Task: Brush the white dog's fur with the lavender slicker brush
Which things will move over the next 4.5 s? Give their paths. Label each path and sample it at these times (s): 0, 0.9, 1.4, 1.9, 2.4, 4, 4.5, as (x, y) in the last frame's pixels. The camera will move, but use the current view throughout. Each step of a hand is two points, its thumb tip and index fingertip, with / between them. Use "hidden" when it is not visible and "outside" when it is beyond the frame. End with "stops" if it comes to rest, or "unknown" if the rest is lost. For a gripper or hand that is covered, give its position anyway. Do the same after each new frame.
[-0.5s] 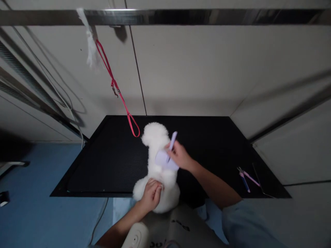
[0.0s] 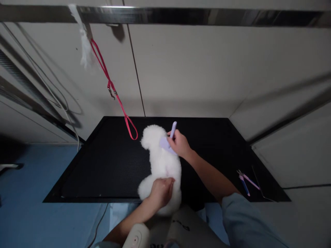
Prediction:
lavender slicker brush: (169, 141) (167, 145) (174, 136) (170, 151) (169, 159) (176, 144) (169, 156)
left hand: (171, 183)/(174, 184) (177, 175)/(180, 176) (178, 180)/(180, 184) (177, 183)/(179, 186) (177, 183)/(179, 187) (177, 192)/(184, 191) (176, 193)/(181, 191)
right hand: (165, 142)/(165, 140) (166, 135)/(168, 134) (170, 137)/(170, 135) (170, 141)/(169, 139) (170, 145)/(169, 142) (172, 144)/(173, 142) (168, 147)/(169, 146)

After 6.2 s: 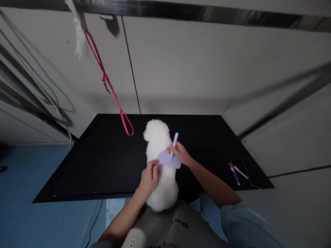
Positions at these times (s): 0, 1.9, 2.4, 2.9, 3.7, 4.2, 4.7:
lavender slicker brush: (171, 156) (171, 150) (167, 157) (158, 178) (160, 151) (161, 151) (163, 173)
right hand: (173, 144)/(173, 144) (166, 156)/(165, 153) (165, 158)/(164, 153) (157, 162)/(156, 158) (158, 148)/(160, 145) (158, 153)/(159, 149) (163, 164)/(162, 159)

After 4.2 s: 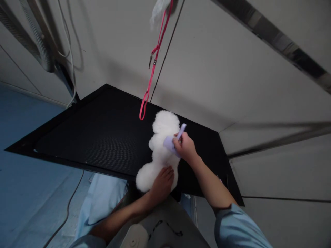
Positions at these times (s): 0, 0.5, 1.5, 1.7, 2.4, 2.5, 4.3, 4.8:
lavender slicker brush: (174, 143) (169, 165) (178, 161) (171, 181) (178, 171) (194, 160) (172, 175) (176, 169)
left hand: (171, 181)/(175, 175) (170, 183)/(174, 181) (163, 189)/(166, 185) (161, 190)/(165, 187) (157, 192)/(161, 190) (157, 193)/(161, 191) (159, 192)/(157, 176) (158, 193)/(157, 178)
right hand: (171, 144)/(171, 141) (172, 156)/(172, 152) (180, 164)/(179, 158) (177, 171)/(176, 164) (184, 169)/(183, 164) (189, 166)/(189, 160) (176, 172)/(174, 166) (179, 170)/(178, 163)

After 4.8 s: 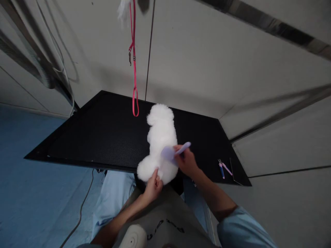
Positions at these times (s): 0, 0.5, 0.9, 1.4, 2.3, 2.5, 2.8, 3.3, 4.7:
lavender slicker brush: (172, 154) (172, 153) (193, 140) (174, 151) (160, 174) (159, 183) (167, 170) (157, 188) (153, 191)
left hand: (161, 180)/(159, 168) (160, 178)/(157, 165) (157, 178)/(158, 167) (169, 149)/(170, 143) (172, 153)/(173, 152) (171, 153)/(173, 151) (171, 153)/(171, 153) (170, 153)/(171, 154) (172, 147)/(174, 147)
right hand: (174, 154)/(173, 149) (174, 154)/(172, 148) (193, 140)/(198, 141) (171, 160)/(169, 160) (159, 186)/(154, 179) (156, 195)/(152, 191) (159, 189)/(156, 190) (152, 199)/(147, 196) (152, 197)/(150, 195)

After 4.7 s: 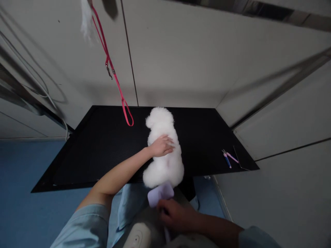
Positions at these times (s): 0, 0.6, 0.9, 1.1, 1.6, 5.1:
lavender slicker brush: (161, 198) (162, 190) (160, 195) (166, 162) (159, 177) (175, 134)
fluffy white dog: (164, 148) (164, 147) (164, 149) (163, 146) (163, 146) (159, 140)
left hand: (172, 150)/(174, 149) (175, 147)/(174, 148) (174, 145)/(173, 147) (173, 145)/(172, 145) (172, 144)/(169, 141) (156, 145)/(158, 136)
right hand: (162, 204)/(159, 202) (161, 198)/(159, 198) (159, 199)/(157, 199) (159, 186)/(158, 187) (158, 187)/(157, 188) (180, 134)/(182, 134)

